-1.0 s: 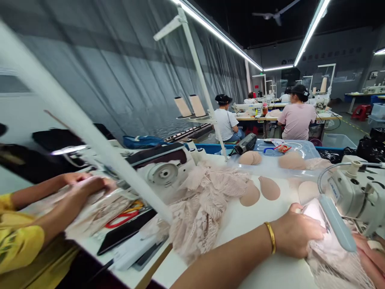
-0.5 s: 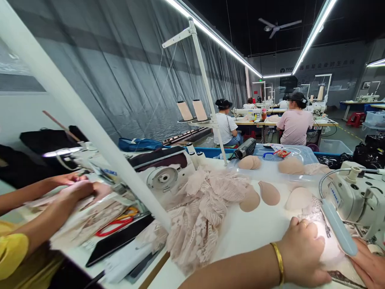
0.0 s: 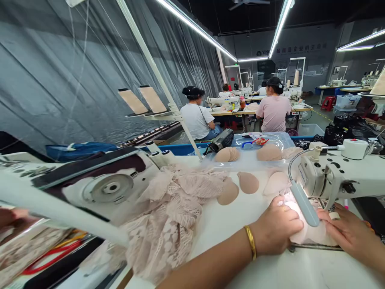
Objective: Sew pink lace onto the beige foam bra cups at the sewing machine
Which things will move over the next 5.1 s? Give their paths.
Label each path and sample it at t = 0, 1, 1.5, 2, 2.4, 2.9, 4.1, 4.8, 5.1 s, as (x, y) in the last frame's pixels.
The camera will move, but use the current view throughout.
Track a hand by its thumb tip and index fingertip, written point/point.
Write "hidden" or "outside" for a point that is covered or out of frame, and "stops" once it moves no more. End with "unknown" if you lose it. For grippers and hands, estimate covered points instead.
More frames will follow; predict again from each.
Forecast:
pink lace piece with foam cup: (308, 223) (302, 221) (303, 222) (303, 222) (304, 221) (301, 219) (286, 192) stops
pink lace piece with foam cup: (277, 185) (277, 185) (277, 185) (277, 185) (277, 185) (277, 185) (261, 189) (264, 209) (265, 207)
left hand: (286, 235)/(295, 233) (284, 222)/(297, 227) (287, 222)/(299, 225) (286, 223)/(300, 227) (287, 223)/(295, 224) (298, 236)/(292, 234) (272, 211)/(269, 214) (288, 237)/(291, 233) (292, 233)/(293, 229)

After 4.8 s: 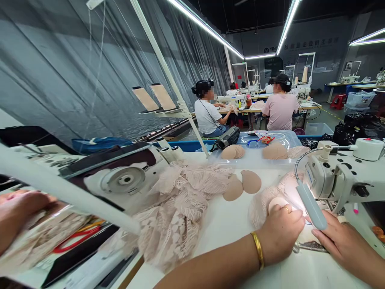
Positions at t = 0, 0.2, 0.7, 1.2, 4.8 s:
pink lace piece with foam cup: (292, 191) (292, 191) (292, 191) (291, 212) hidden
pink lace piece with foam cup: (269, 207) (270, 205) (273, 205) (260, 219) outside
left hand: (292, 237)/(296, 233) (297, 233)/(298, 230) (301, 229)/(297, 229) (268, 247)/(264, 253) outside/(309, 263)
right hand: (317, 230)/(307, 226) (317, 231)/(305, 222) (321, 231)/(311, 228) (308, 247)/(295, 232) outside

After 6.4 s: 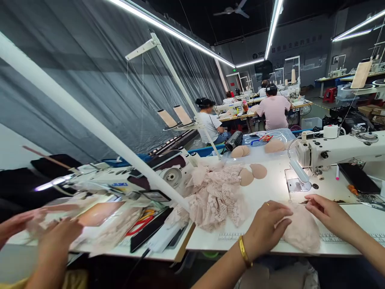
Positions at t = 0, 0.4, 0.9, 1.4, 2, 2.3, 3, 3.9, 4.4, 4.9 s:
pink lace piece with foam cup: (301, 226) (298, 225) (296, 231) (288, 220) (291, 226) (290, 233) (287, 195) (289, 198) stops
beige teardrop foam pad: (259, 170) (259, 170) (259, 170) (259, 171) (287, 208) (286, 212) hidden hidden hidden hidden
left hand: (290, 222)/(293, 215) (292, 207)/(292, 206) (292, 212)/(289, 213) (273, 163)/(270, 160) (279, 204)/(274, 203) (297, 227)/(295, 203) (286, 202)/(287, 205) (295, 202)/(294, 203) (295, 201)/(293, 204) (296, 199)/(294, 202)
right hand: (306, 205)/(303, 201) (302, 206)/(299, 207) (298, 206)/(301, 211) (296, 195)/(298, 200) (298, 196)/(293, 194) (295, 212)/(289, 204) (304, 198)/(301, 201) (309, 206)/(301, 209) (309, 205)/(300, 207) (308, 201)/(299, 199)

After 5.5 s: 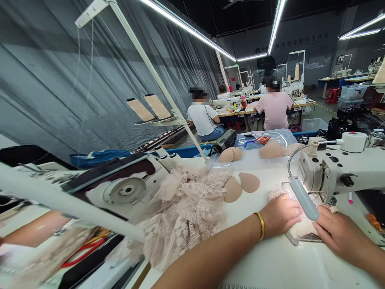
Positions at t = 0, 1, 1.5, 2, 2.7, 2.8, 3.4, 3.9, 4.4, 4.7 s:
pink lace piece with foam cup: (295, 213) (286, 237) (278, 259) outside (298, 270) (299, 271) (314, 259) (319, 247) (320, 247) (318, 242)
beige teardrop foam pad: hidden hidden (278, 262) outside (303, 264) (304, 265) hidden hidden hidden hidden
right hand: (316, 223)/(315, 230) (318, 225)/(310, 225) (299, 280)/(291, 252) unknown

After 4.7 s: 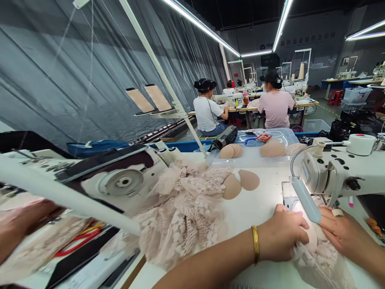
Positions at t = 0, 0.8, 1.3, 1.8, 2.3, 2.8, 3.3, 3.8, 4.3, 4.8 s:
pink lace piece with foam cup: (316, 245) (310, 234) (309, 228) (305, 221) (309, 222) (306, 218) (305, 217) stops
left hand: (293, 248)/(298, 251) (284, 225)/(293, 228) (285, 220)/(300, 222) (301, 236)/(290, 222) (290, 238)/(295, 230) (285, 218)/(299, 220) (285, 215)/(296, 218) (288, 217)/(302, 217) (288, 216)/(298, 217) (294, 222)/(294, 222)
right hand: (322, 224)/(304, 220) (324, 225)/(316, 228) (328, 216)/(320, 212) (314, 228)/(307, 226) (333, 230)/(328, 234) (320, 222)/(308, 213) (321, 223)/(314, 220) (323, 217)/(318, 214) (325, 219)/(320, 217) unknown

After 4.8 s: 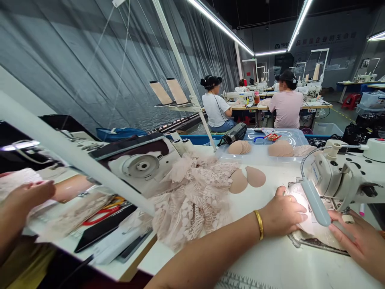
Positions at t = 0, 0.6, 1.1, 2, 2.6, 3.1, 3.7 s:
pink lace piece with foam cup: (313, 218) (310, 217) (285, 257) outside outside outside outside
beige teardrop foam pad: hidden hidden (283, 249) outside outside hidden hidden
left hand: (298, 223)/(298, 224) (303, 223)/(299, 221) (299, 272)/(298, 258) outside/(299, 273) outside/(296, 273) outside outside

